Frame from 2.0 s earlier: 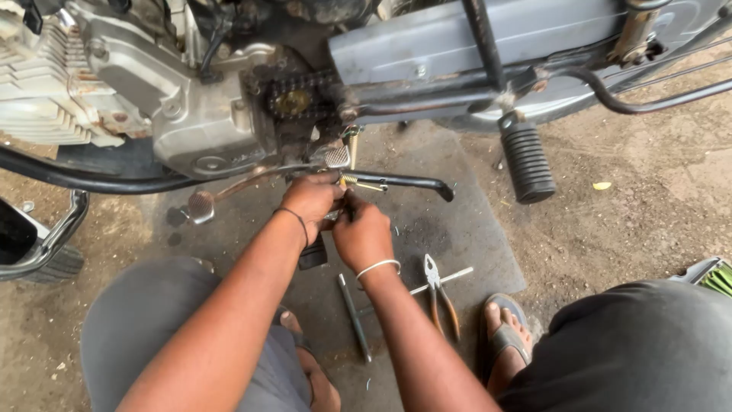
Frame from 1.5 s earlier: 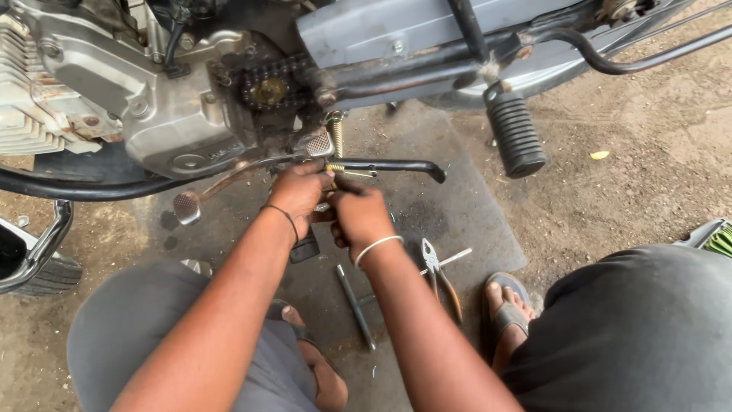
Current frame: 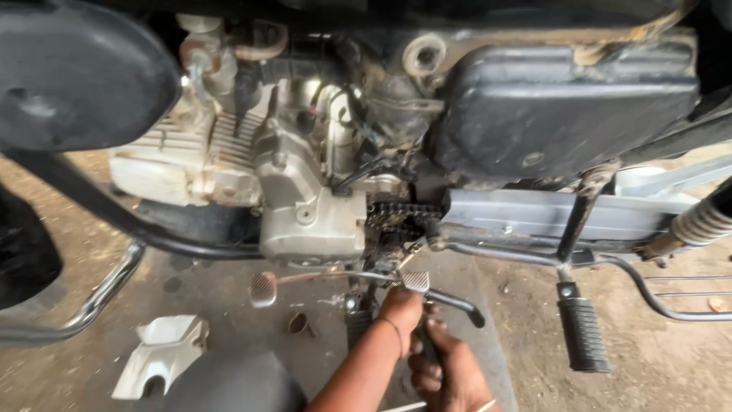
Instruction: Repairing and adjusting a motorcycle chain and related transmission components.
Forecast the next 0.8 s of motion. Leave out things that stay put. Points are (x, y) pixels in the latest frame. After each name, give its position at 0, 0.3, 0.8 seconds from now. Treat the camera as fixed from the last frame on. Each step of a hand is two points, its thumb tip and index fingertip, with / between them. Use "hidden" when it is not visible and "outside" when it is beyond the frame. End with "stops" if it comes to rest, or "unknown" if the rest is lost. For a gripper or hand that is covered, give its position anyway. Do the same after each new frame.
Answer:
left hand: (417, 288)/(430, 303) (442, 292)/(445, 308) (427, 299)/(424, 293)

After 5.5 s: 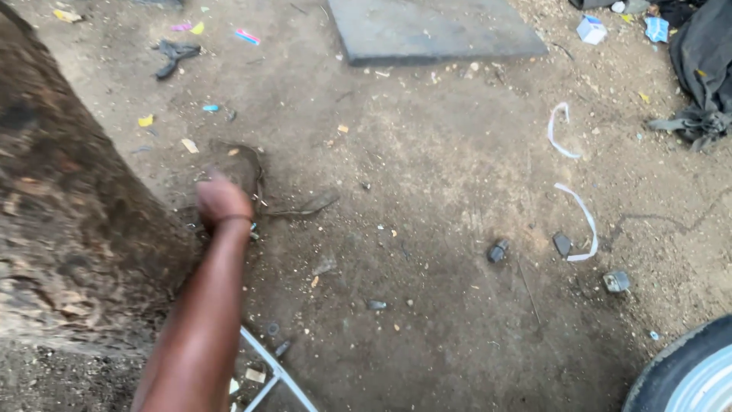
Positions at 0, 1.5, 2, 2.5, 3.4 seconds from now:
left hand: (209, 163)/(224, 188) (233, 248)/(229, 241) outside outside outside

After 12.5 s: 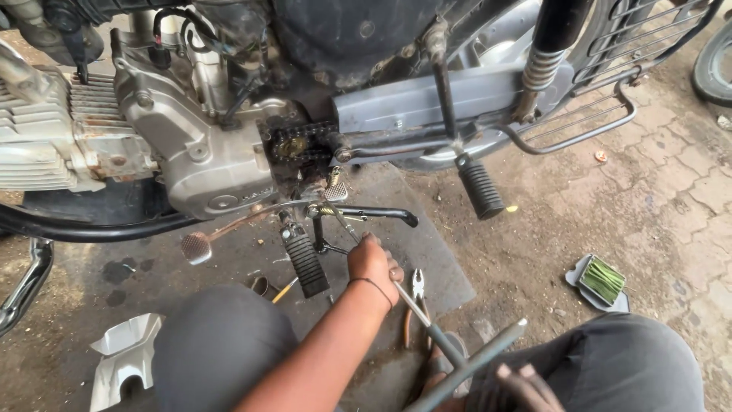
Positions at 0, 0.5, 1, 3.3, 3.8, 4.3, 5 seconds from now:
T-handle wrench with dark grip: (426, 323) (417, 311) (418, 321) (415, 324) (438, 329) (441, 341) (454, 311)
long steel socket: (343, 222) (341, 217) (341, 220) (335, 225) (342, 224) (337, 310) hidden
left hand: (370, 235)/(378, 243) (367, 231)/(374, 239) (363, 228)/(373, 239) (342, 220)/(333, 210) (350, 220)/(347, 232) (333, 296)/(332, 299) (327, 308)/(324, 303)

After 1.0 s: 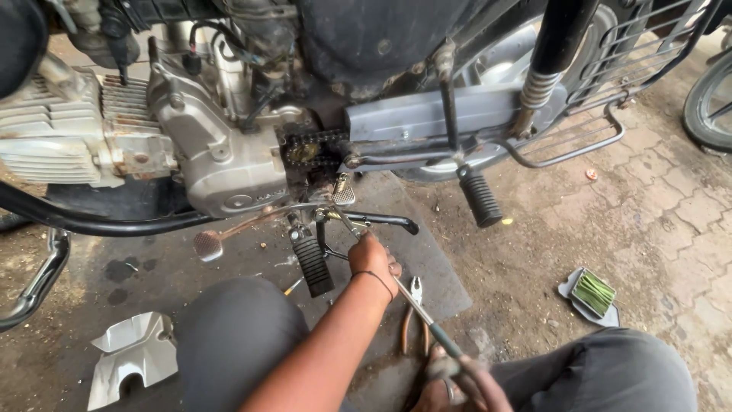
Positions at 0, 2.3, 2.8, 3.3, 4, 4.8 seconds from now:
T-handle wrench with dark grip: (421, 314) (393, 329) (396, 341) (412, 359) (446, 329) hidden
long steel socket: (345, 222) (339, 228) (346, 227) (335, 314) hidden hidden
left hand: (367, 231)/(376, 242) (346, 223)/(337, 214) (353, 224)/(350, 235) (331, 301)/(330, 304) (324, 313)/(321, 308) (367, 316)/(360, 320)
right hand: (429, 407)/(435, 393) outside/(424, 382) unknown

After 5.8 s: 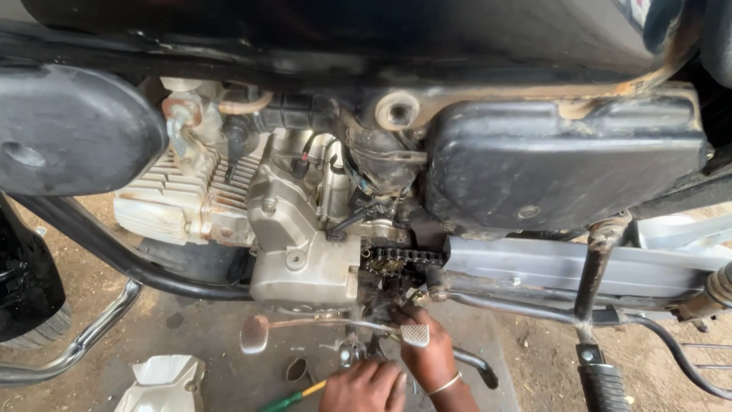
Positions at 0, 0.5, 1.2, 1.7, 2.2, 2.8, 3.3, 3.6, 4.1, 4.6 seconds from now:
left hand: (396, 373)/(390, 371) (399, 375)/(393, 372) (333, 330)/(346, 333) (339, 322)/(363, 318) (336, 324)/(364, 324) (329, 297)/(344, 301) (337, 304)/(346, 304) outside outside outside
right hand: (402, 321)/(393, 310) (401, 325)/(396, 312) (406, 317)/(400, 304) (405, 317)/(399, 304) (400, 328)/(404, 319) outside outside outside outside outside

